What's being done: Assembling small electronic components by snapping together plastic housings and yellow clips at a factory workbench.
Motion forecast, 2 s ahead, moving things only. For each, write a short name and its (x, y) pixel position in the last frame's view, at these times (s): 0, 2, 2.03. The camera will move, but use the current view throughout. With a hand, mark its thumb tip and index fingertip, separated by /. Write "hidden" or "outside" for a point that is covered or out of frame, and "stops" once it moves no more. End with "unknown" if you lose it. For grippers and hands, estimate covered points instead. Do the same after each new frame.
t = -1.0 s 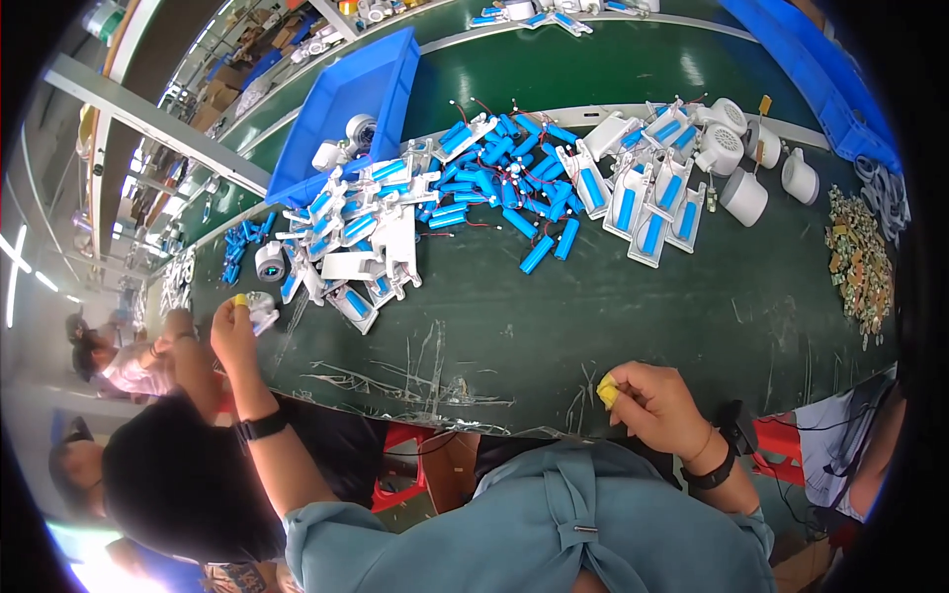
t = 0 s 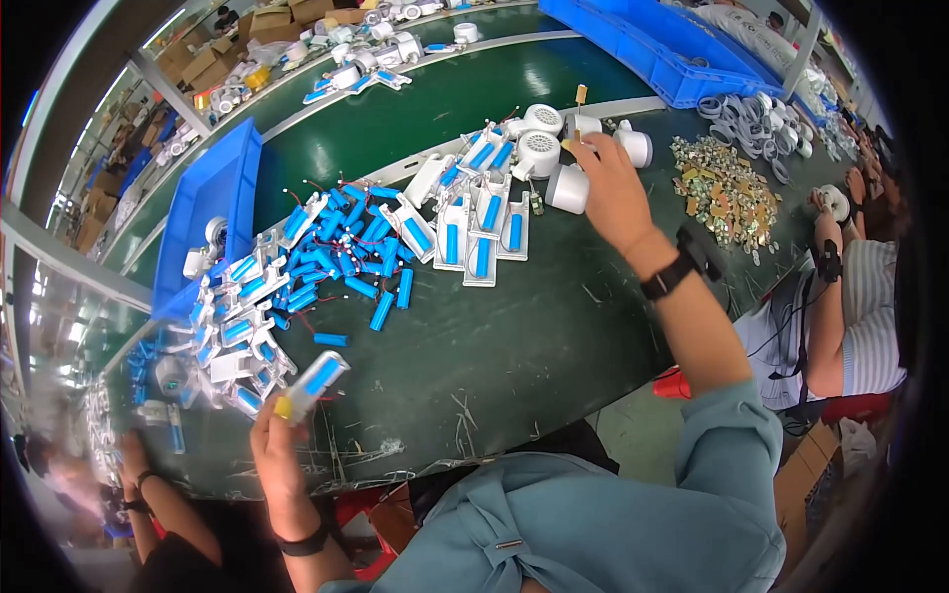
white plastic housing with blue battery: (314, 382) (462, 425) (462, 425)
white round fan head with wired circuit board: (569, 188) (514, 336) (514, 336)
left hand: (279, 401)/(293, 393) (451, 408)/(457, 390) (452, 408)/(458, 389)
right hand: (593, 179)/(575, 149) (494, 406)/(488, 413) (494, 405)/(488, 412)

